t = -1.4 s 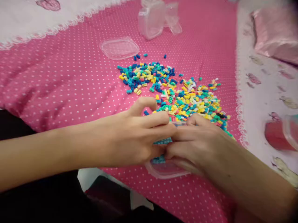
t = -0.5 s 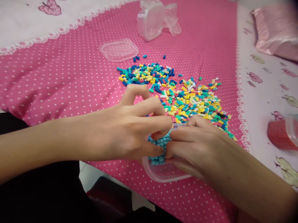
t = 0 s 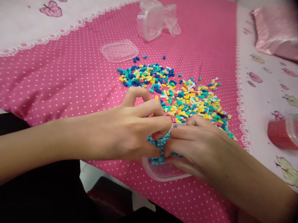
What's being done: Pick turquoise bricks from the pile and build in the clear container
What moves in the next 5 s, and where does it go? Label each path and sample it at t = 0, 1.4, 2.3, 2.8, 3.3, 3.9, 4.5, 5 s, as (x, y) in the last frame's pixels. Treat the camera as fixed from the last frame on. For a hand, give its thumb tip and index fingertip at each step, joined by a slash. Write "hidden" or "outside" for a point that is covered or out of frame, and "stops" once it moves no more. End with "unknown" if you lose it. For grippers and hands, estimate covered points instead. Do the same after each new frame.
left hand: (161, 147)/(153, 149) (164, 148)/(152, 155) (158, 150)/(146, 156) (158, 151)/(148, 156) (160, 150)/(150, 154) (159, 153)/(151, 156) (158, 150)/(149, 155) (158, 148)/(147, 155)
right hand: (167, 151)/(170, 160) (171, 147)/(177, 158) (169, 146)/(163, 156) (175, 150)/(172, 159) (193, 134)/(187, 141) (198, 138)/(178, 146) (193, 147)/(184, 163) (193, 150)/(171, 150)

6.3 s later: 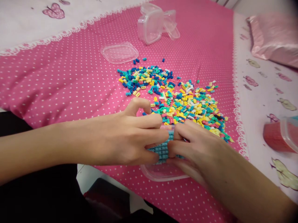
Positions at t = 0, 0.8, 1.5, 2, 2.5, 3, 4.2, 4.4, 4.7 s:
right hand: (171, 151)/(168, 159) (173, 143)/(171, 155) (183, 145)/(182, 153) (176, 150)/(179, 164) (176, 149)/(169, 162) (174, 149)/(176, 166) unknown

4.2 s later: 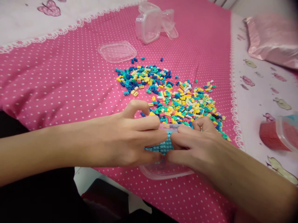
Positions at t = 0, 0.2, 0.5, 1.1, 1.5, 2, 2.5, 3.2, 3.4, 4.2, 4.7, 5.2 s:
left hand: (153, 150)/(149, 153) (154, 153)/(145, 155) (155, 151)/(144, 154) (154, 151)/(156, 153) (152, 153)/(156, 154) (150, 149)/(153, 152) (150, 149)/(152, 153) (150, 146)/(149, 154) (148, 146)/(152, 154) (151, 150)/(159, 153) (153, 149)/(160, 151) (154, 151)/(160, 152)

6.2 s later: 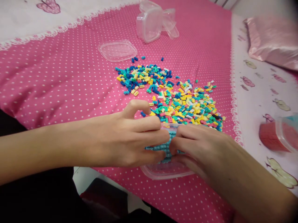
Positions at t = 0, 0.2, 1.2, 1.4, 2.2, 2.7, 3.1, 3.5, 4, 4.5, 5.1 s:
left hand: (150, 150)/(157, 154) (152, 150)/(158, 154) (149, 148)/(148, 157) (152, 149)/(150, 156) (153, 147)/(148, 160) (157, 148)/(151, 162) (158, 148)/(154, 155) (155, 148)/(149, 160) (153, 146)/(149, 160) (154, 148)/(151, 161) (157, 197)/(186, 156)
right hand: (181, 147)/(177, 155) (181, 149)/(178, 156) (179, 149)/(175, 156) (180, 151)/(176, 157) (179, 150)/(176, 156) (178, 151)/(177, 157) (178, 152)/(176, 157) (180, 151)/(175, 156) (179, 149)/(177, 156) (182, 149)/(182, 160) (208, 94)/(199, 97)

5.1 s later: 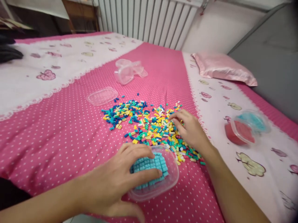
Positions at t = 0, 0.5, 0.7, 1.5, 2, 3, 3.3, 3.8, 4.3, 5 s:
small turquoise brick: hidden hidden hidden hidden hidden (164, 110) (164, 109) (164, 150) hidden hidden
left hand: (147, 222)/(161, 175) (148, 187)/(159, 162) (148, 188)/(159, 163) (150, 189)/(161, 161) (152, 188)/(162, 161) (157, 191)/(164, 161) (155, 190)/(164, 160) (155, 193)/(162, 164) (159, 209)/(158, 174) (160, 200)/(156, 176)
right hand: (174, 119)/(169, 121) (165, 125)/(158, 123) (163, 128)/(157, 121) (169, 120)/(171, 112) (174, 117)/(175, 112) (161, 110)/(162, 104) (161, 109)/(162, 104) (165, 147)/(163, 155) (170, 160)/(156, 162) (171, 161)/(157, 164)

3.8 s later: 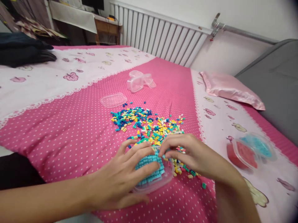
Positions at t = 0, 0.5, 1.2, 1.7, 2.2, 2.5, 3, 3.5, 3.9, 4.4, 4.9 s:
left hand: (149, 196)/(160, 168) (151, 211)/(155, 179) (153, 202)/(152, 180) (152, 201)/(152, 180) (151, 200)/(151, 179) (152, 199)/(150, 180) (152, 200)/(151, 179) (153, 214)/(158, 176) (153, 211)/(153, 178) (153, 210)/(155, 181) (154, 211)/(156, 184)
right hand: (164, 153)/(161, 160) (168, 168)/(154, 167) (168, 169)/(155, 170) (165, 168)/(153, 167) (168, 167)/(165, 172) (164, 166)/(155, 169) (162, 163)/(154, 166) (164, 164)/(158, 167) (170, 154)/(165, 161) (166, 169)/(160, 174) (170, 164)/(159, 166)

